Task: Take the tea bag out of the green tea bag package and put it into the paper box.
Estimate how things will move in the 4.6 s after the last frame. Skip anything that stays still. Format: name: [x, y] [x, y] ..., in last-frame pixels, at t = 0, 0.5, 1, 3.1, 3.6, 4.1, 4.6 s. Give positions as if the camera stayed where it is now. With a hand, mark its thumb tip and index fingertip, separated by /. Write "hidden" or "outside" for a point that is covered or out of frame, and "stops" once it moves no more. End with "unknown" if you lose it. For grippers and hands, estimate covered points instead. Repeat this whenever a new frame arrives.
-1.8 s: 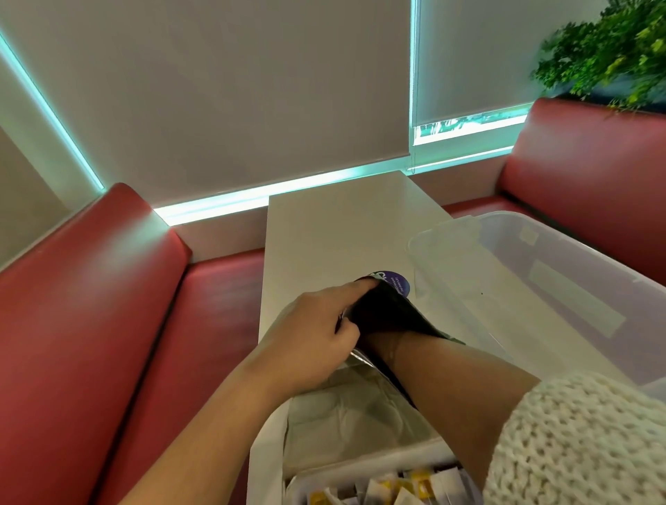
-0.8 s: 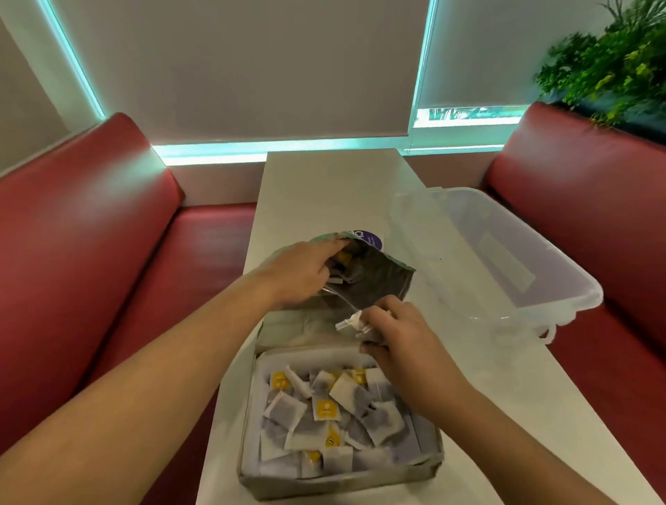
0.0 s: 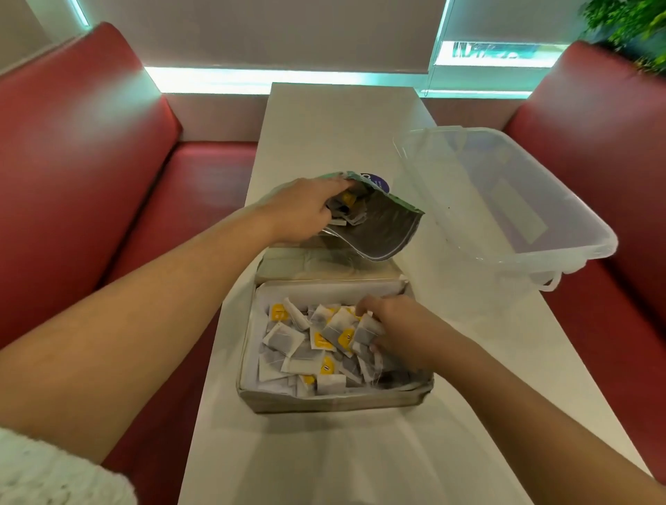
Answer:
green tea bag package: [362, 217] [365, 217] [358, 214] [378, 191] [377, 214] [373, 226] [370, 225]
bunch of white tea bags: [359, 333] [360, 352] stops
bunch of white tea bags: hidden hidden hidden hidden [350, 281] [286, 345] [278, 335]
left hand: [324, 205]/[354, 177] [325, 206]/[355, 176] [323, 201]/[348, 168] [332, 177]/[374, 143] [333, 197]/[367, 166] [328, 204]/[363, 175] [327, 204]/[359, 173]
right hand: [367, 333]/[351, 304] [366, 347]/[347, 335] [361, 316]/[344, 306] [347, 201]/[342, 199] [345, 295]/[346, 280] [283, 367]/[282, 333] [271, 357]/[265, 329]

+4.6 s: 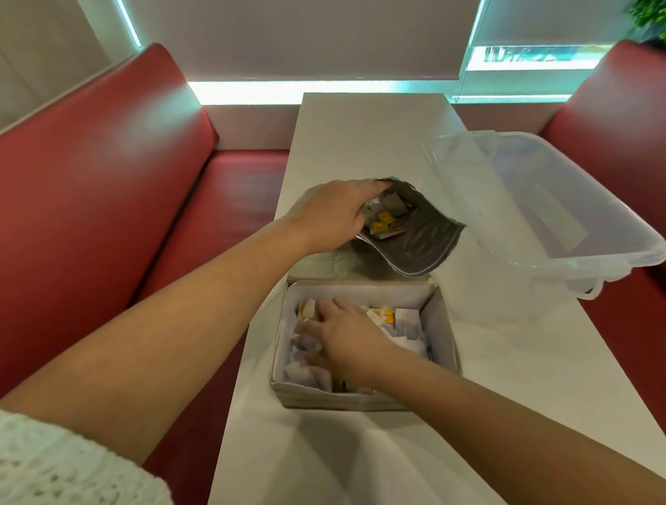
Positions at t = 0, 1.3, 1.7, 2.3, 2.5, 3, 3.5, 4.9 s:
green tea bag package: [401, 227] [418, 192] [407, 189] [410, 202] [401, 207] [400, 222] [400, 216] [391, 213]
bunch of white tea bags: [307, 333] [321, 312] stops
left hand: [359, 206]/[390, 177] [388, 183]/[432, 147] [378, 177]/[420, 150] [373, 187]/[416, 156] [365, 190]/[408, 160] [365, 200]/[409, 171] [364, 197]/[407, 168] [350, 195]/[384, 160]

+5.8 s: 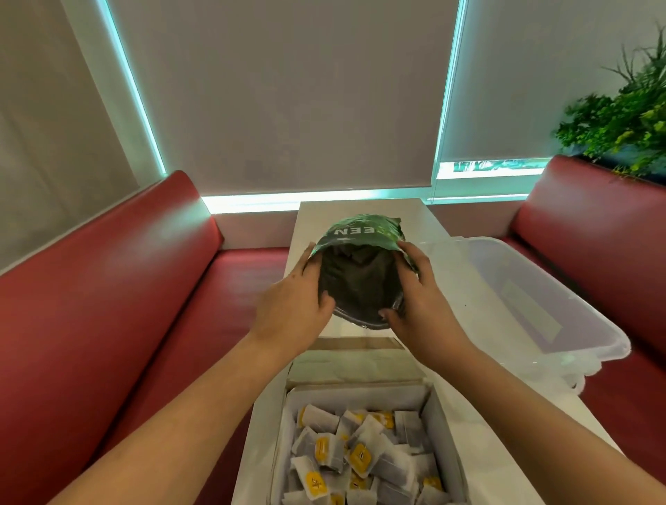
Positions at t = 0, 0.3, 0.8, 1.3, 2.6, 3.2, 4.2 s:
green tea bag package: [361, 266] [370, 201] [360, 219] [355, 218] [360, 260] [368, 272] [364, 296]
bunch of white tea bags: hidden hidden hidden hidden hidden [350, 328] [375, 451]
left hand: [326, 286]/[327, 242] [330, 271]/[334, 223] [322, 288]/[331, 239] [319, 293]/[330, 257] [328, 302]/[328, 257] [331, 310]/[335, 257] [328, 321]/[329, 269]
right hand: [376, 309]/[385, 247] [384, 280]/[411, 212] [380, 291]/[402, 228] [378, 293]/[397, 230] [337, 321]/[333, 290] [354, 327]/[342, 316] [369, 437]/[351, 397]

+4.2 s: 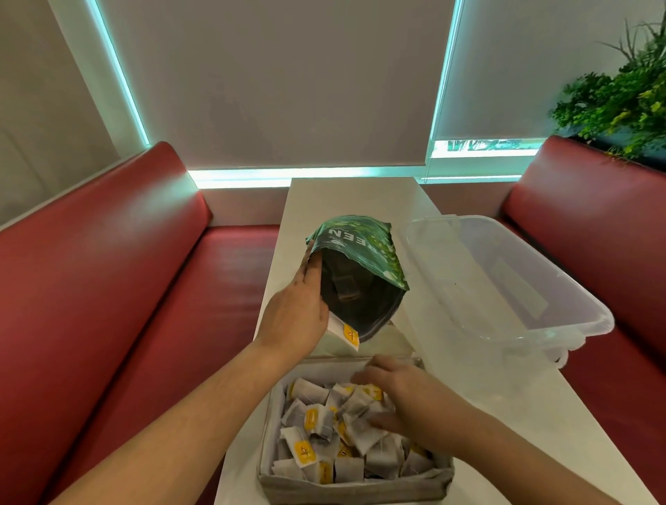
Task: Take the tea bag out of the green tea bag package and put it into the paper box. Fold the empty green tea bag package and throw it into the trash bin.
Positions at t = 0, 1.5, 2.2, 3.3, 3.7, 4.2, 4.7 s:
green tea bag package: [356, 271] [357, 274] [354, 280] [359, 293] [353, 290] [345, 294] [338, 295]
bunch of white tea bags: [363, 422] [365, 432] [365, 432] [353, 443] [344, 457] [350, 445] [350, 445]
left hand: [319, 296]/[320, 243] [326, 289]/[329, 237] [315, 290]/[318, 238] [319, 301]/[324, 250] [313, 298]/[316, 247] [304, 299]/[312, 246] [278, 278]/[306, 240]
right hand: [357, 408]/[341, 371] [346, 301]/[344, 299] [383, 355]/[369, 349] [350, 443]/[337, 411] [345, 446]/[324, 443] [372, 356]/[378, 349] [394, 310]/[388, 285]

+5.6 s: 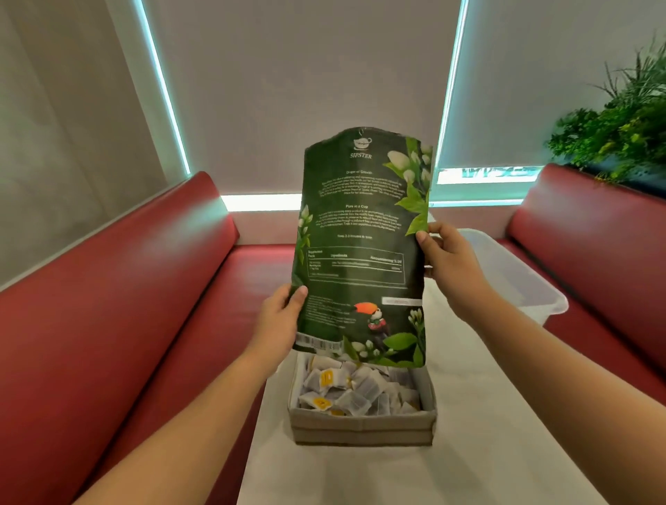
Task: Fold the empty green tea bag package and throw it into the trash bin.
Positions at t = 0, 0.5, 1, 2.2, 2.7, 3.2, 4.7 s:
green tea bag package: [363, 248] [338, 236] [326, 254] [349, 293] [343, 305] [301, 339] outside
left hand: [303, 288]/[315, 293] [281, 279]/[289, 299] [272, 263]/[288, 263] [286, 289]/[280, 286] [290, 304]/[301, 303] [268, 334]/[268, 311] outside
right hand: [420, 229]/[413, 237] [417, 270]/[411, 290] [416, 284]/[412, 300] [413, 277]/[409, 269] [389, 311]/[391, 278] [350, 316]/[347, 309] outside

